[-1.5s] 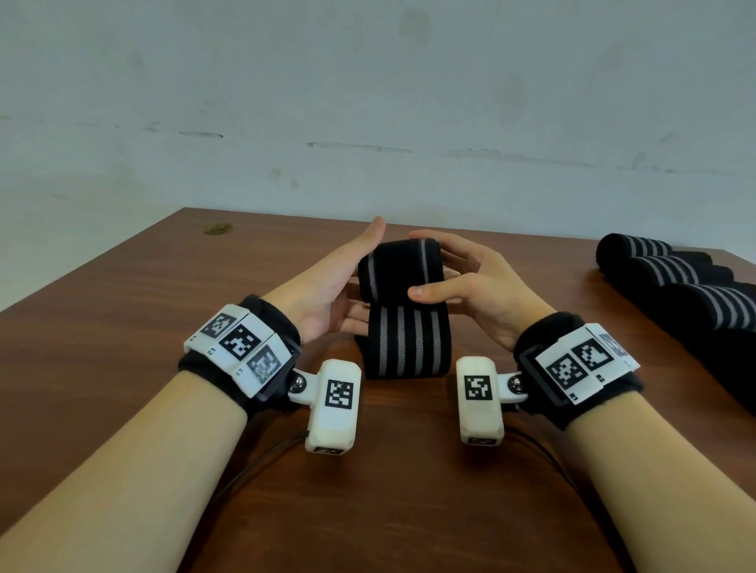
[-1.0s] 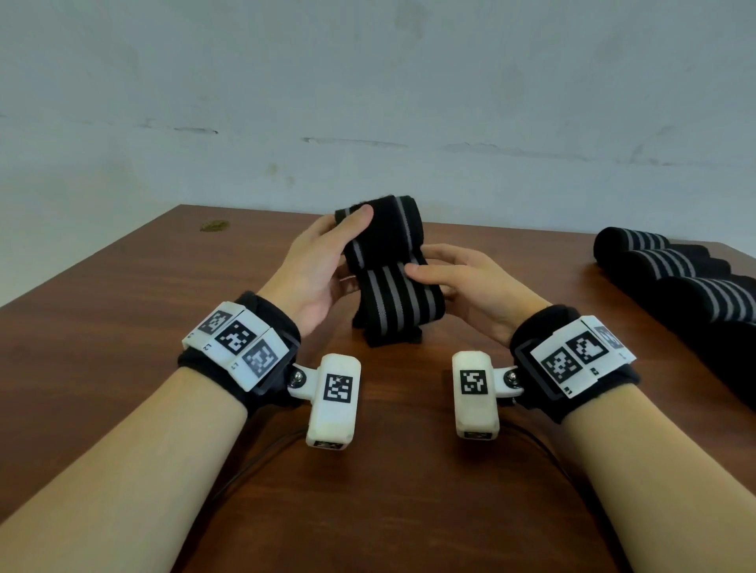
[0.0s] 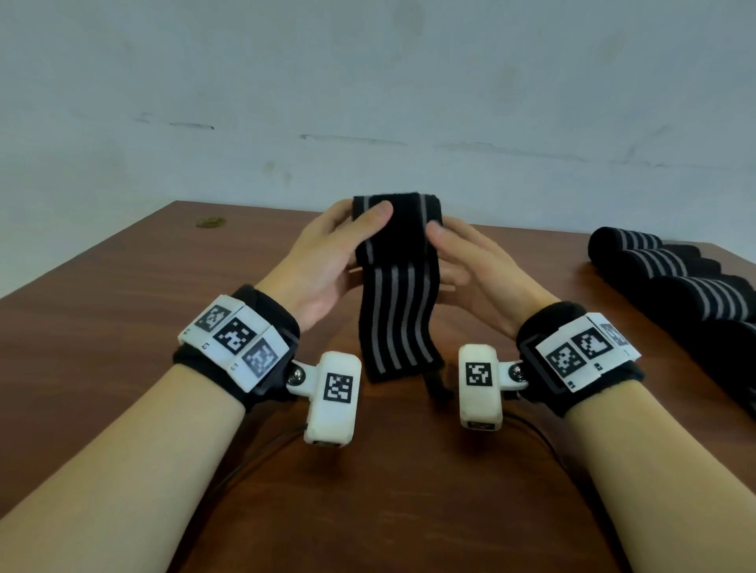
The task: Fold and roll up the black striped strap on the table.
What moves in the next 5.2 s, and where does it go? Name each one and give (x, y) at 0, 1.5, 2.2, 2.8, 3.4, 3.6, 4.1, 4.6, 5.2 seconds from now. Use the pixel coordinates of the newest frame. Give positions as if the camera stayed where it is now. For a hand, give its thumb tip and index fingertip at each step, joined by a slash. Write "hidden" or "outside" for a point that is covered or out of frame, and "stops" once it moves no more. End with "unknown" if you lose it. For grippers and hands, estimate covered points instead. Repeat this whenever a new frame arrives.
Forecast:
black strap with grey stripes: (398, 262) (404, 280) (407, 260) (395, 252) (403, 256) (405, 256) (411, 263) (406, 253) (405, 264)
left hand: (384, 210)/(389, 208) (396, 223)/(406, 246) (399, 227)/(399, 236) (384, 220)/(386, 228) (397, 236)/(396, 248) (399, 248)/(391, 242) (401, 272)/(395, 238) (398, 247)/(392, 262) (400, 247)/(392, 252)
right hand: (425, 229)/(410, 219) (409, 260)/(406, 235) (417, 248)/(416, 224) (411, 242)/(401, 240) (412, 253)/(408, 240) (418, 241)/(402, 244) (420, 252)/(408, 248) (419, 246)/(409, 252) (420, 238)/(402, 263)

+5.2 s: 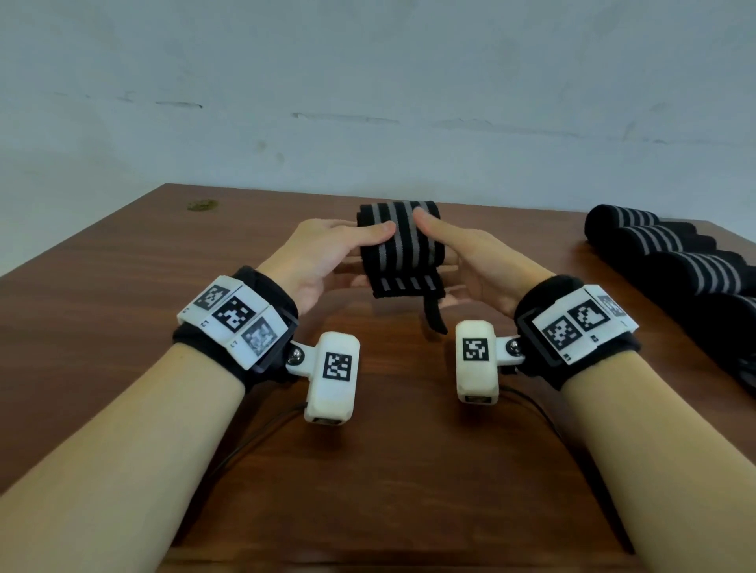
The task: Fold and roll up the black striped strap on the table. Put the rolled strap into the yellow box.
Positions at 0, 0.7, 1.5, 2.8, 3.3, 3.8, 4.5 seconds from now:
black strap with grey stripes: (400, 243) (437, 254) (454, 267) (580, 178) (566, 200) (553, 221) (552, 227)
rolled black strap with grey stripes: (620, 221) (620, 221) (620, 221) (620, 221) (620, 221) (612, 229) (596, 227)
left hand: (395, 226)/(388, 231) (433, 227)/(432, 244) (457, 248)/(444, 252) (581, 160)/(555, 169) (573, 176)/(536, 192) (555, 198)/(521, 216) (564, 219)/(534, 214)
right hand: (415, 216)/(398, 243) (449, 260)/(453, 237) (466, 252)/(464, 247) (660, 141)/(637, 170) (641, 183)/(625, 186) (627, 227)/(614, 219) (624, 230)/(594, 223)

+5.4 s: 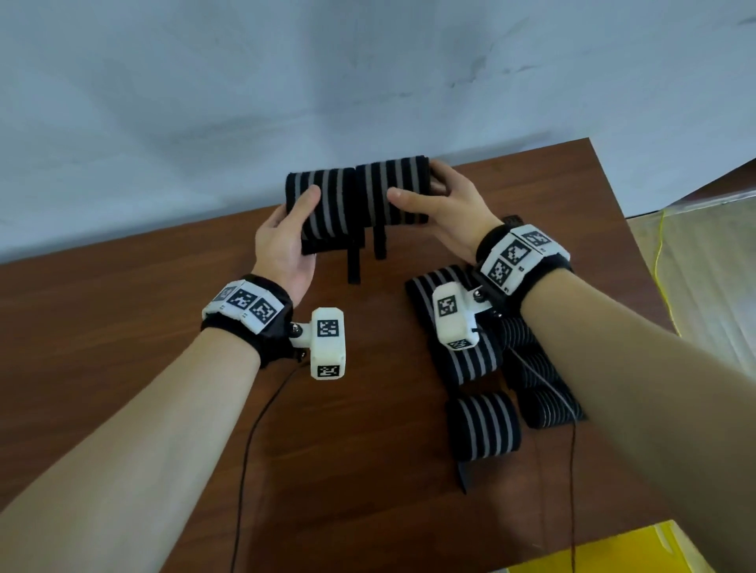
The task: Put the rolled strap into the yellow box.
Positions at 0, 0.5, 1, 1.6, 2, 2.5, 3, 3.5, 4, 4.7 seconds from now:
black strap with grey stripes: (323, 207) (388, 257) (625, 398) (667, 522) (638, 535) (578, 502) (553, 482) (548, 476) (551, 476) (561, 474)
rolled black strap with grey stripes: (393, 191) (470, 264) (744, 461) outside outside outside (608, 541) (582, 534) (580, 529) (597, 533)
left hand: (321, 200)/(320, 196) (395, 249)/(382, 236) (690, 451)/(633, 395) outside/(716, 534) outside/(669, 534) (622, 542)/(606, 500) (590, 512)/(575, 474) (575, 498)/(567, 466) (577, 498)/(570, 473) (584, 525)/(566, 470)
right hand: (393, 202)/(402, 179) (473, 280)/(479, 252) outside outside outside outside (615, 547)/(636, 559) (598, 540)/(604, 552) (585, 540)/(590, 545) (595, 535)/(614, 554)

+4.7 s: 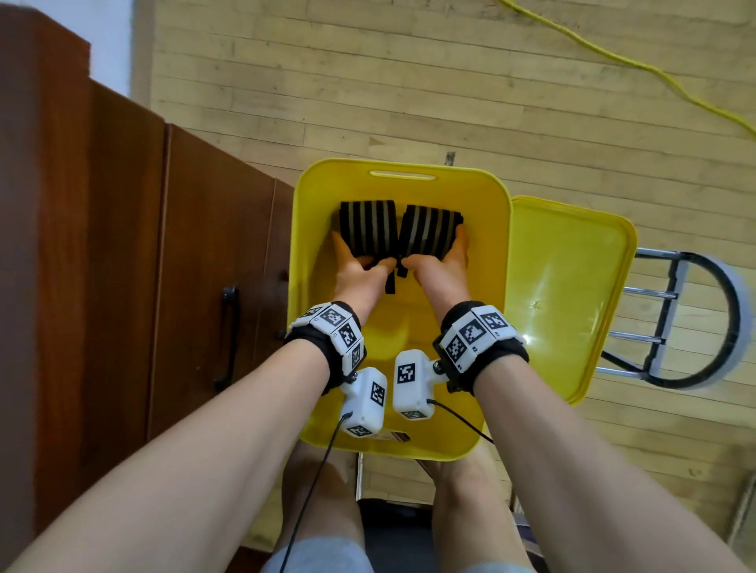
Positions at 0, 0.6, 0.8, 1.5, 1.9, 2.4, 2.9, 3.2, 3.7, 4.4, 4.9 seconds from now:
rolled black strap with grey stripes: (430, 233) hidden hidden hidden (415, 238) stops
rolled black strap with grey stripes: outside outside outside outside outside outside outside hidden outside (368, 224) (369, 266)
rolled black strap with grey stripes: outside outside outside outside outside outside outside hidden hidden (441, 271) (414, 304)
left hand: (390, 258)/(331, 235) outside/(174, 15) unknown
right hand: (400, 256)/(459, 228) (182, 35)/outside unknown

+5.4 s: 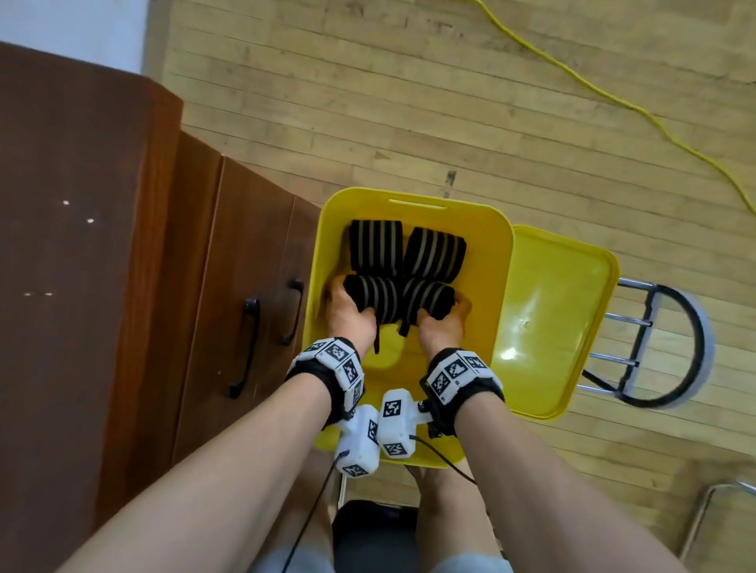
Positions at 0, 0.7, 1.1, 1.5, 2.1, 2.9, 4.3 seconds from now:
left hand: (367, 310)/(346, 277) (363, 307)/(345, 279) (383, 320)/(345, 282) (377, 311)/(333, 280) (68, 233)/(130, 200) outside unknown
right hand: (426, 313)/(453, 297) (427, 310)/(443, 295) (419, 315)/(439, 293) (408, 313)/(422, 304) (114, 197)/(35, 188) outside unknown

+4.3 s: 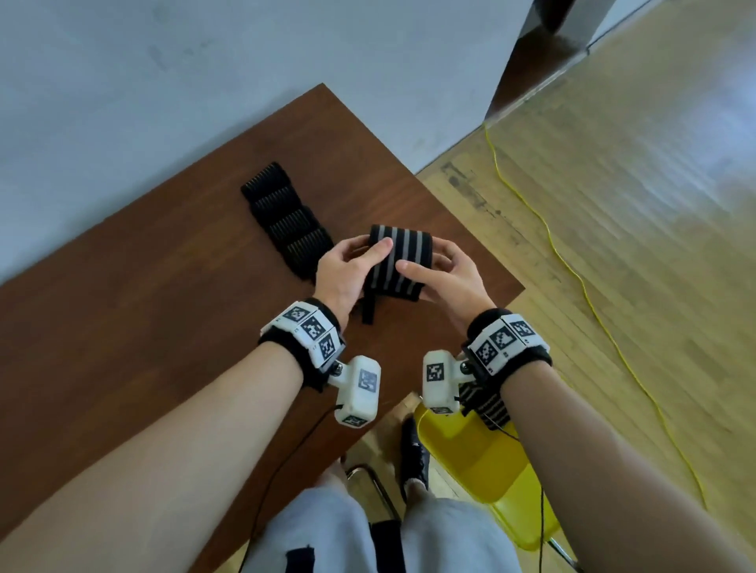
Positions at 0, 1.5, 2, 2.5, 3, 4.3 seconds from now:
rolled black strap with grey stripes: (398, 261) (453, 417) (449, 410) (449, 404) (462, 399) (461, 410)
left hand: (397, 243)/(386, 239) (452, 409)/(451, 394) (448, 408)/(444, 396) (451, 407)/(443, 384) (473, 397)/(466, 364) (469, 404)/(461, 381)
right hand: (405, 266)/(423, 245) (466, 417)/(466, 415) (450, 411)/(458, 411) (454, 408)/(454, 406) (507, 389)/(525, 404) (512, 402)/(516, 418)

